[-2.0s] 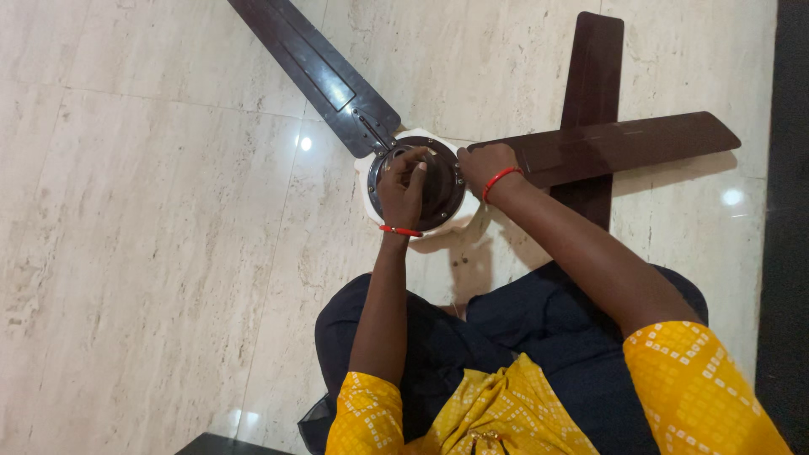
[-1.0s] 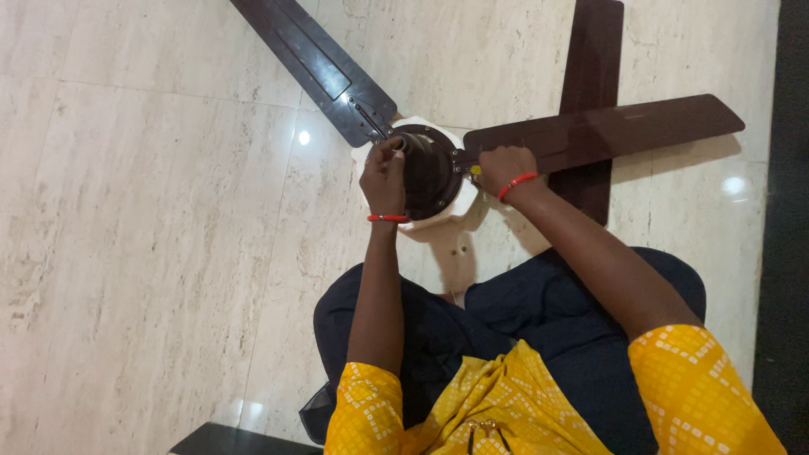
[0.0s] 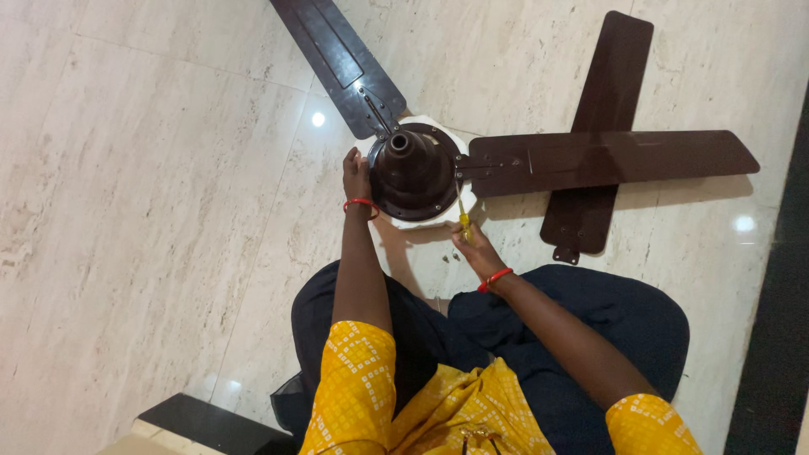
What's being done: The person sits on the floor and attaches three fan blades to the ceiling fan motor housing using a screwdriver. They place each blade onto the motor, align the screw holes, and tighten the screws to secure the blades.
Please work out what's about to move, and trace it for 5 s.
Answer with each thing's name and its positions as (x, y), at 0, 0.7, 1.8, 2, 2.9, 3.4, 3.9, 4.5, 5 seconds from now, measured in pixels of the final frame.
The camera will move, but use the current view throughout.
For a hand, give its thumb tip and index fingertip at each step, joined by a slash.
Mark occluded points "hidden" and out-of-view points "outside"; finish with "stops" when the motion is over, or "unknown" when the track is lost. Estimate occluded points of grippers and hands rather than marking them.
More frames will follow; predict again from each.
brown ceiling fan motor with two attached blades: (415, 172) (418, 172) (430, 170) (430, 172) (435, 177) (438, 175) (438, 168) stops
yellow-handled screwdriver: (463, 212) (459, 219) (486, 189) (482, 191) (461, 224) (468, 214) (494, 178) (472, 204) (468, 205)
white foam support base: (416, 176) (420, 177) (433, 174) (431, 176) (441, 177) (444, 176) (443, 172) stops
left hand: (364, 162)/(355, 149) (370, 169)/(358, 158) (391, 193)/(374, 196) (383, 192)/(360, 189) (394, 167)/(389, 150) (395, 170)/(387, 154) (397, 178)/(381, 160) (403, 183)/(383, 154) (402, 186)/(380, 165)
right hand: (455, 238)/(454, 234) (450, 241)/(448, 231) (475, 209)/(481, 190) (471, 209)/(487, 182) (455, 243)/(474, 215) (455, 230)/(459, 219) (480, 190)/(483, 187) (458, 219)/(463, 206) (455, 226)/(456, 223)

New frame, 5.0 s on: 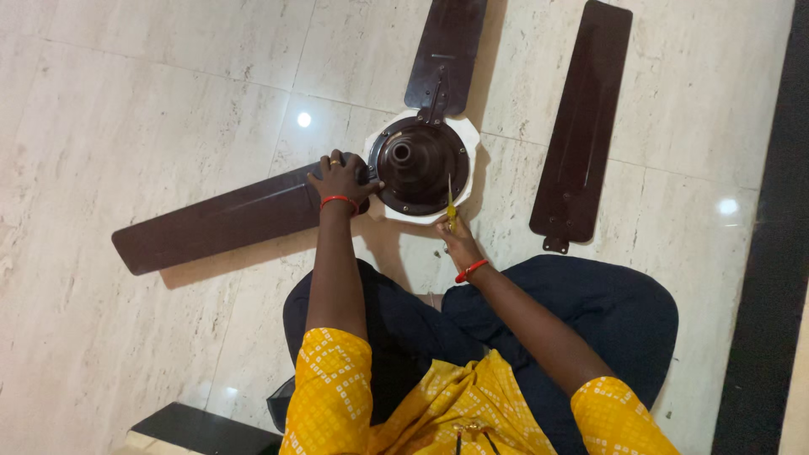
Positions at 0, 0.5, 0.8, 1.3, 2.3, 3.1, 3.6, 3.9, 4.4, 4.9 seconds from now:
brown fan blade: (583, 124) (583, 124) (583, 124) (583, 124) (580, 124) (536, 141) (574, 167) (605, 179) (597, 189) (609, 197)
yellow-handled screwdriver: (451, 206) (470, 184) (466, 171) (470, 178) (563, 187) (583, 197) (585, 196) (597, 200) (587, 205) (590, 211)
left hand: (384, 188)/(360, 167) (397, 223)/(363, 184) (407, 219)/(360, 181) (411, 217)/(359, 177) (474, 246)/(475, 210) (454, 208)/(463, 202) (435, 192)/(456, 194) (425, 192)/(446, 182) (432, 192)/(449, 180) (434, 193)/(448, 183)
right hand: (439, 227)/(440, 224) (457, 198)/(459, 191) (455, 187)/(456, 179) (457, 181)/(455, 181) (553, 198)/(555, 194) (568, 186)/(563, 180) (567, 184)/(569, 185) (574, 186)/(579, 186) (567, 187)/(566, 187) (574, 190)/(569, 192)

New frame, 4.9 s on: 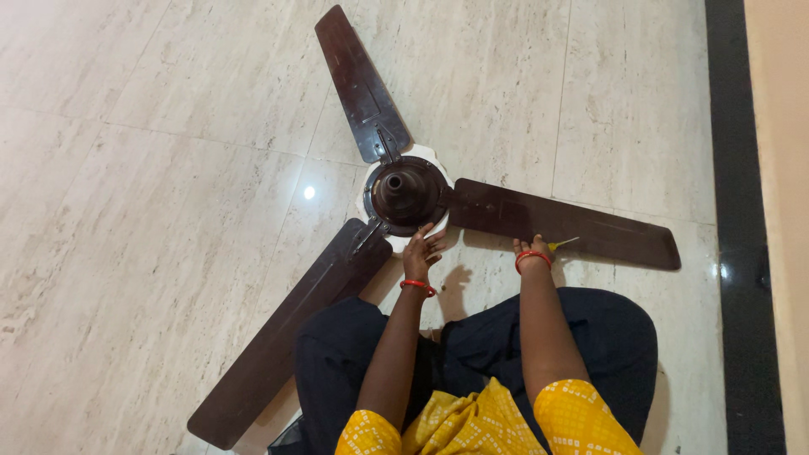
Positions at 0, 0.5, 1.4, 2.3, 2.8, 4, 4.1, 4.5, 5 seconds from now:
brown ceiling fan motor with two attached blades: (406, 196) (406, 196) (406, 196) (406, 196) (406, 196) (397, 206) (398, 206) (400, 206) (394, 210)
brown fan blade: (562, 224) (555, 220) (556, 220) (556, 220) (544, 230) (554, 240) (558, 241) (572, 245) (601, 257)
yellow-handled screwdriver: (556, 245) (578, 246) (523, 217) (467, 221) (490, 206) (455, 202) (457, 203) (468, 207) (488, 227)
left hand: (418, 233)/(431, 226) (448, 307)/(451, 277) (435, 272)/(436, 272) (450, 232)/(447, 229) (461, 263)/(450, 224) (452, 252)/(455, 240) (449, 250)/(454, 242) (459, 256)/(464, 248) (424, 219)/(390, 192)
right hand: (539, 228)/(536, 231) (568, 233)/(576, 237) (506, 217)/(503, 211) (455, 238)/(453, 227) (471, 218)/(473, 212) (461, 212)/(457, 206) (463, 210)/(456, 208) (469, 214)/(460, 206) (497, 225)/(478, 220)

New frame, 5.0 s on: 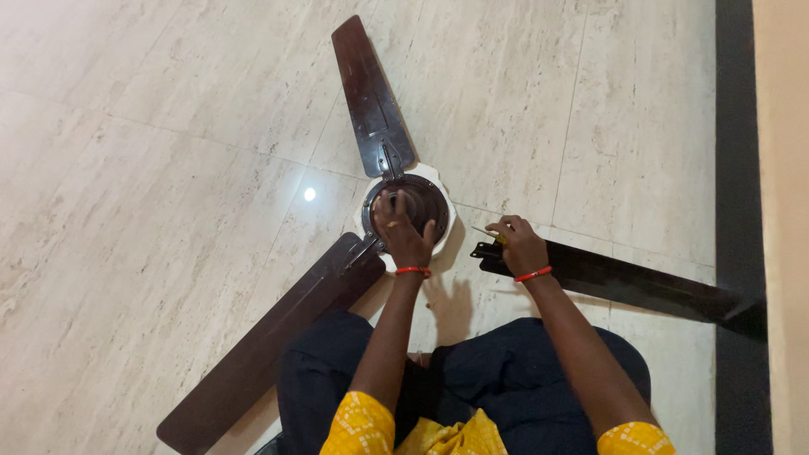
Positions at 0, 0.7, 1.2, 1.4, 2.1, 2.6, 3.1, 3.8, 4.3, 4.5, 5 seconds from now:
brown ceiling fan motor with two attached blades: (406, 214) (408, 219) (416, 220) (419, 223) (419, 231) stops
brown fan blade: (613, 279) (612, 280) (604, 267) (605, 265) (592, 260) (585, 262) (586, 262) (591, 268) (596, 282) (593, 283) (583, 273)
yellow-handled screwdriver: (498, 236) (499, 238) (492, 231) (491, 230) (484, 228) (475, 227) (465, 236) (458, 240) (463, 234) (465, 241) (461, 243)
white foam support base: (407, 217) (410, 223) (416, 222) (421, 225) (420, 233) stops
left hand: (434, 223)/(403, 193) (417, 217)/(399, 198) (427, 221)/(408, 196) (426, 234)/(388, 203) (474, 273)/(480, 281) (465, 271)/(471, 283) (468, 269)/(473, 276) (468, 271)/(477, 279) (456, 291)/(446, 284) (426, 261)/(421, 262) (423, 233)/(420, 225)
right hand: (508, 235)/(489, 228) (511, 243)/(492, 231) (505, 240)/(485, 225) (502, 236)/(483, 223) (480, 229)/(470, 221) (471, 228)/(466, 222) (473, 236)/(462, 230) (465, 238)/(461, 236) (456, 240)/(470, 238) (458, 246)/(468, 242) (455, 246)/(464, 240)

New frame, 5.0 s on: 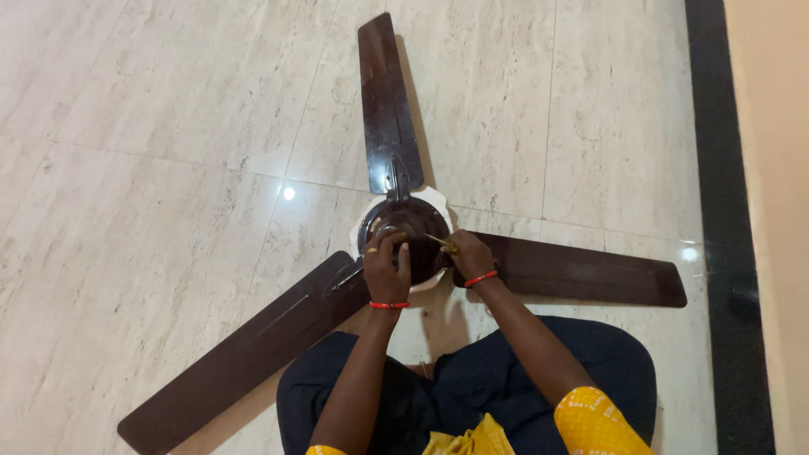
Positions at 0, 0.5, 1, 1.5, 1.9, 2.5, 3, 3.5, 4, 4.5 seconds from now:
yellow-handled screwdriver: (446, 245) (485, 230) (472, 226) (463, 239) (463, 241) (454, 238) (461, 233) (454, 235) (458, 236) (468, 243)
right hand: (441, 249)/(449, 242) (477, 244)/(492, 226) (480, 233)/(485, 221) (470, 244)/(466, 229) (469, 245)/(473, 232) (459, 242)/(460, 226) (475, 232)/(470, 219) (463, 236)/(461, 217) (465, 239)/(466, 224) (456, 242)/(479, 243)

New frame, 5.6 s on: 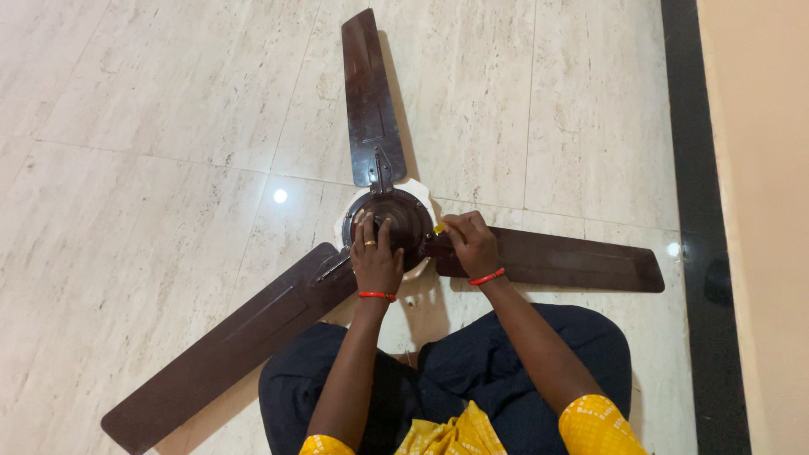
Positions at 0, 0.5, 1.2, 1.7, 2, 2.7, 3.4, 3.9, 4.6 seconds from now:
yellow-handled screwdriver: (440, 229) (435, 230) (433, 233) (436, 229) (440, 232) (436, 229) (431, 233) (434, 239) (425, 237)
left hand: (401, 251)/(386, 220) (401, 251)/(386, 221) (402, 250)/(387, 219) (401, 250)/(387, 219) (400, 251)/(386, 219) (401, 252)/(387, 220) (401, 250)/(392, 223) (434, 243)/(430, 220) (426, 243)/(418, 211)
right hand: (447, 227)/(446, 216) (440, 231)/(443, 219) (437, 237)/(434, 222) (442, 232)/(439, 218) (437, 230)/(459, 229) (440, 229)/(442, 216) (432, 238)/(430, 222) (432, 240)/(449, 237) (440, 247)/(429, 234)

